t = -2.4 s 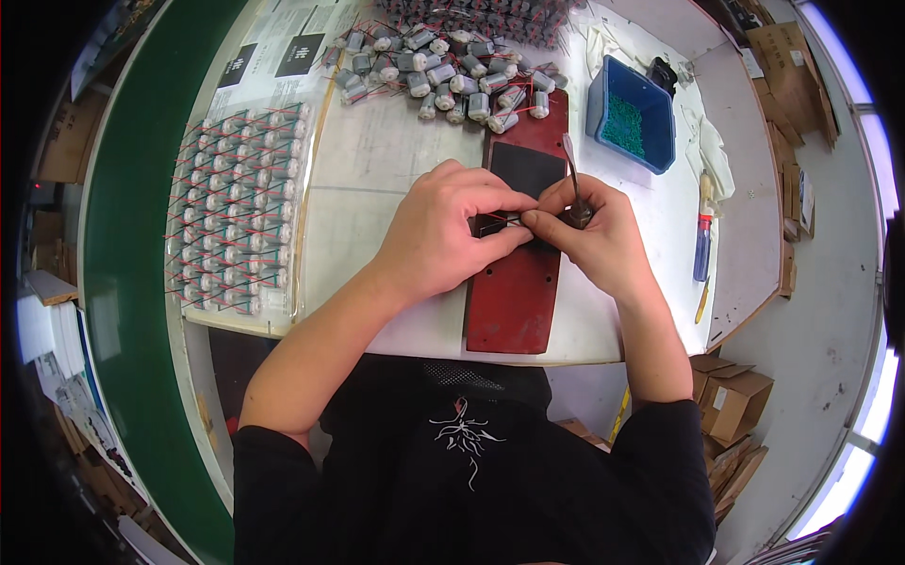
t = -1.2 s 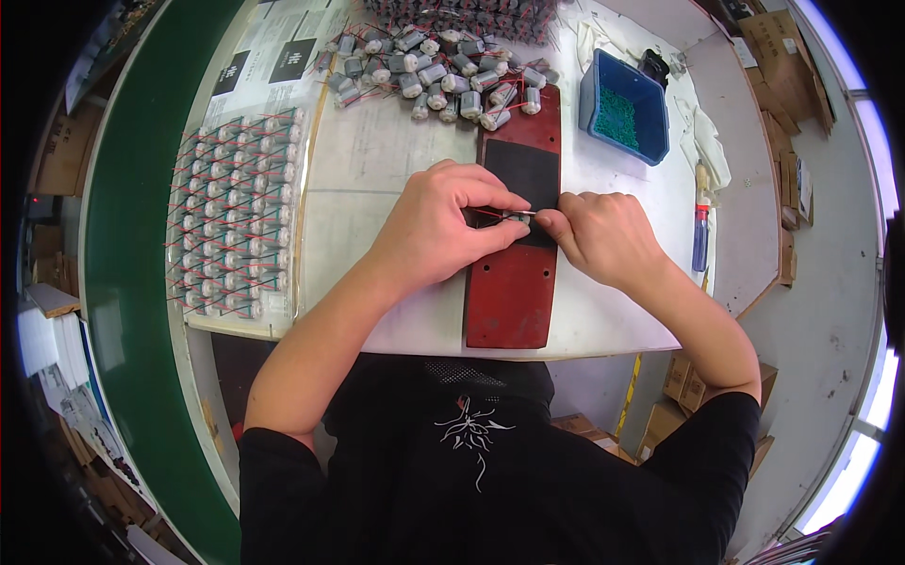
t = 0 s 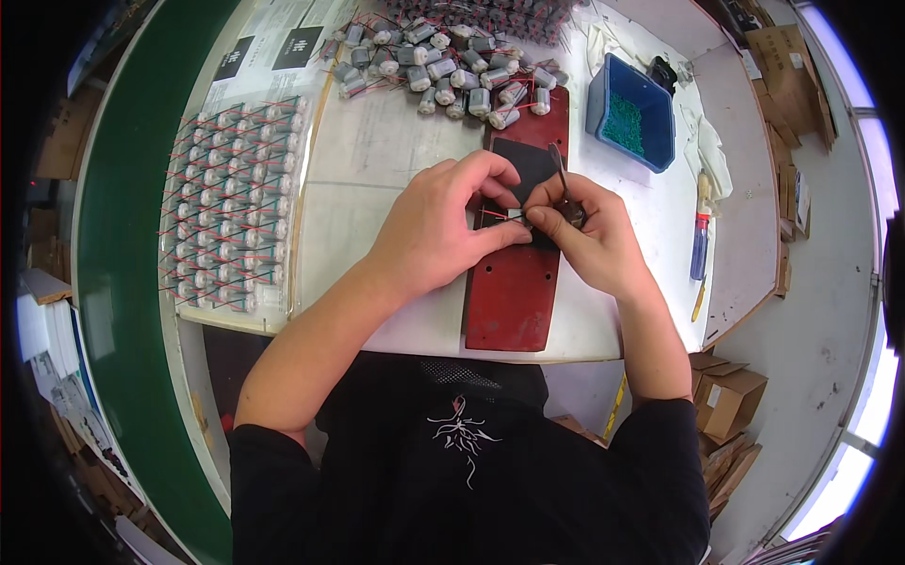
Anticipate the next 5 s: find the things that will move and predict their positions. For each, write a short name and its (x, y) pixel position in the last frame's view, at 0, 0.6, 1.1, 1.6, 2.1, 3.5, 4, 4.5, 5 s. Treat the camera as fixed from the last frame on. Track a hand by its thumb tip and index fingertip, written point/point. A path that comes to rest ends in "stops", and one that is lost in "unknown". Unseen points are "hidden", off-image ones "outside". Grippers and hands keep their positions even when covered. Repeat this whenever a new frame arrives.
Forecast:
flat screwdriver with dark handle: (567, 195) (586, 198) (597, 212) (591, 198) (566, 192) (582, 192) (570, 202) stops
left hand: (517, 237)/(506, 180) (516, 234)/(511, 197) (518, 229)/(517, 218) (512, 230)/(514, 218) (506, 233)/(506, 221) (513, 230)/(513, 210) (510, 235)/(508, 206) (511, 234)/(511, 204) (516, 235)/(516, 193)

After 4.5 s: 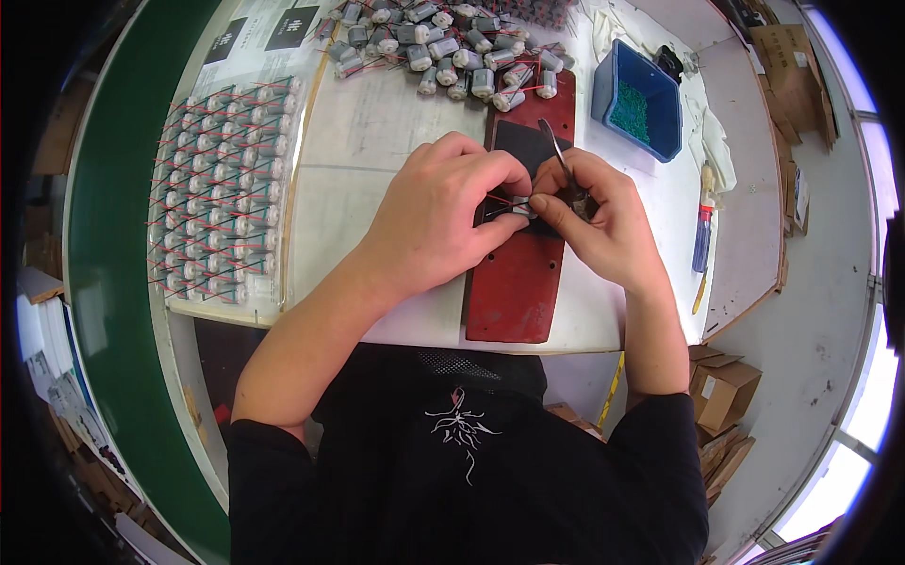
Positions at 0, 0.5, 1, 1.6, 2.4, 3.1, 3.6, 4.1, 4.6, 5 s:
flat screwdriver with dark handle: (571, 182) (573, 184) (592, 187) (606, 204) (616, 200) (574, 184) (569, 177) (568, 178) (603, 179) (568, 209)
left hand: (514, 220)/(515, 189) (519, 221)/(519, 177) (525, 220)/(524, 205) (533, 224)/(530, 212) (529, 218)/(535, 198) (509, 221)/(519, 183) (511, 220)/(518, 179) (520, 222)/(524, 179) (520, 220)/(530, 194) (518, 221)/(525, 195)
right hand: (535, 204)/(546, 194) (538, 203)/(545, 194) (552, 204)/(554, 193) (554, 219)/(558, 211) (561, 207)/(562, 196) (547, 209)/(555, 203) (543, 204)/(548, 194) (542, 203)/(550, 195) (570, 184)/(581, 203) (554, 210)/(584, 222)

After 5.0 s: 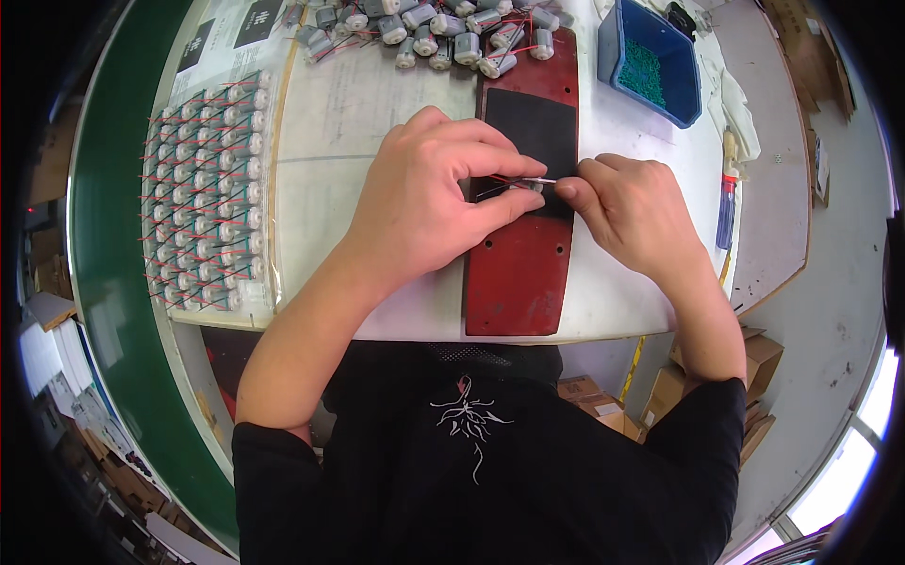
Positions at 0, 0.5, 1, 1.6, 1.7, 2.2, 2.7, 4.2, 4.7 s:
flat screwdriver with dark handle: (577, 184) (569, 181) (606, 158) (590, 161) (588, 166) (592, 156) (590, 153) (614, 159) (605, 165)
left hand: (521, 201)/(526, 171) (525, 199)/(530, 169) (524, 201)/(530, 160) (523, 198)/(529, 143) (524, 198)/(529, 143) (525, 204)/(528, 147) (522, 200)/(531, 152) (527, 202)/(537, 160) (526, 201)/(538, 137)
right hand: (561, 185)/(596, 197) (549, 185)/(591, 196) (552, 173)/(563, 178) (541, 183)/(549, 178) (542, 185)/(548, 179) (542, 183)/(548, 170) (541, 183)/(551, 174) (558, 172)/(568, 177) (551, 181)/(556, 173)

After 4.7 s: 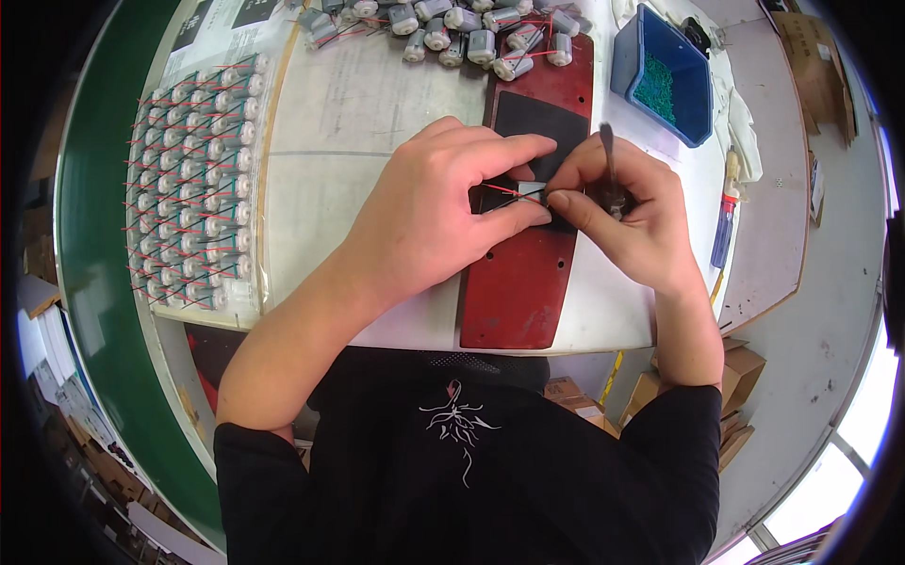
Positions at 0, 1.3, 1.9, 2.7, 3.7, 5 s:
flat screwdriver with dark handle: (612, 181) (613, 183) (587, 195) (645, 211) (601, 165) (599, 165)
left hand: (529, 212)/(547, 146) (513, 221)/(534, 155) (443, 186)/(448, 166) (530, 200)/(534, 184) (513, 210)/(521, 199) (514, 208)/(523, 192)
right hand: (556, 193)/(562, 184) (559, 213)/(564, 171) (546, 220)/(549, 179) (562, 228)/(566, 199) (551, 191)/(550, 177) (548, 190)/(553, 178)

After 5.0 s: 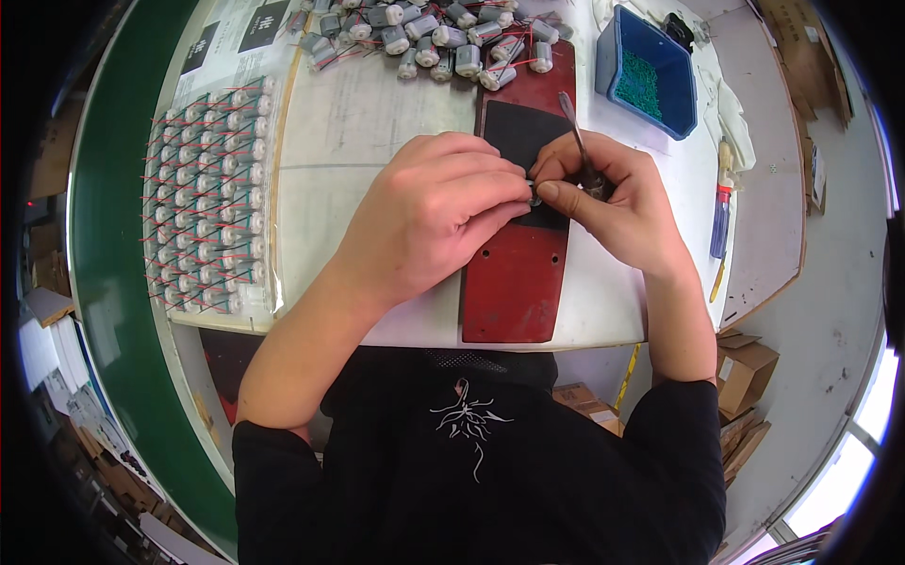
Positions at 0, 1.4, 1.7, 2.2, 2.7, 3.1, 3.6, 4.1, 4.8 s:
flat screwdriver with dark handle: (587, 164) (587, 162) (585, 160) (580, 162) (578, 160) (594, 162) (571, 191) (567, 191) (576, 184)
right hand: (540, 191)/(544, 179) (541, 190)/(543, 181) (544, 187)/(549, 181) (541, 191)/(543, 177) (536, 190)/(544, 180) (549, 178)/(565, 180) (554, 194)/(592, 202) (538, 198)/(583, 209) (558, 189)/(591, 208)

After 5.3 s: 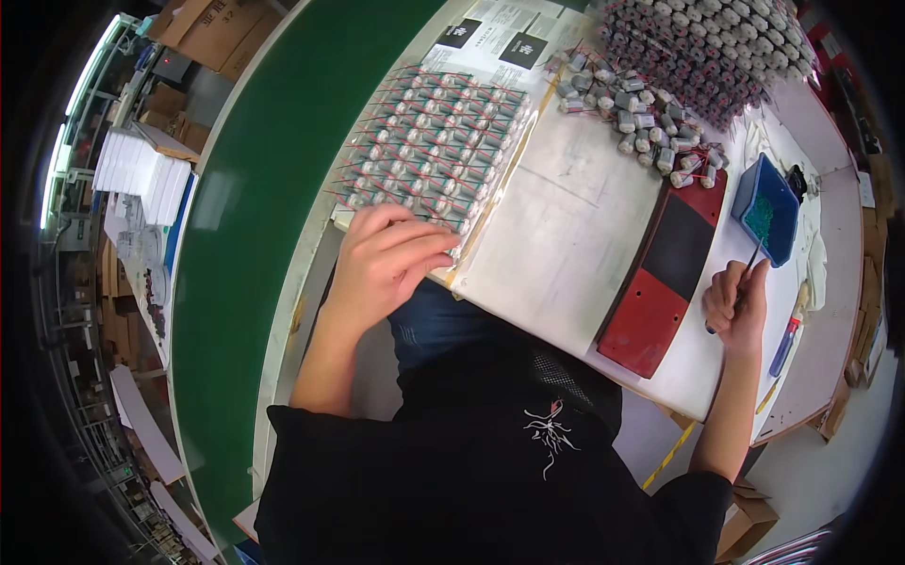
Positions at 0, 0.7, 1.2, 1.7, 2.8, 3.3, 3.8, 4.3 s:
flat screwdriver with dark handle: (740, 287) (739, 279) (822, 295) (744, 213) (792, 44) (728, 215) (766, 262) (776, 288)
left hand: (451, 264)/(457, 244) (491, 232)/(498, 212) (593, 334)/(603, 326) (611, 306)/(610, 296) (615, 313)/(609, 302) (583, 237)/(559, 172) (566, 232)/(546, 171) (571, 262)/(564, 202)
right hand: (765, 258)/(734, 305) (748, 269)/(724, 298) (817, 269)/(804, 266) (728, 203)/(730, 206) (774, 22)/(780, 21) (702, 187)/(710, 185) (747, 252)/(759, 244) (763, 290)/(769, 277)

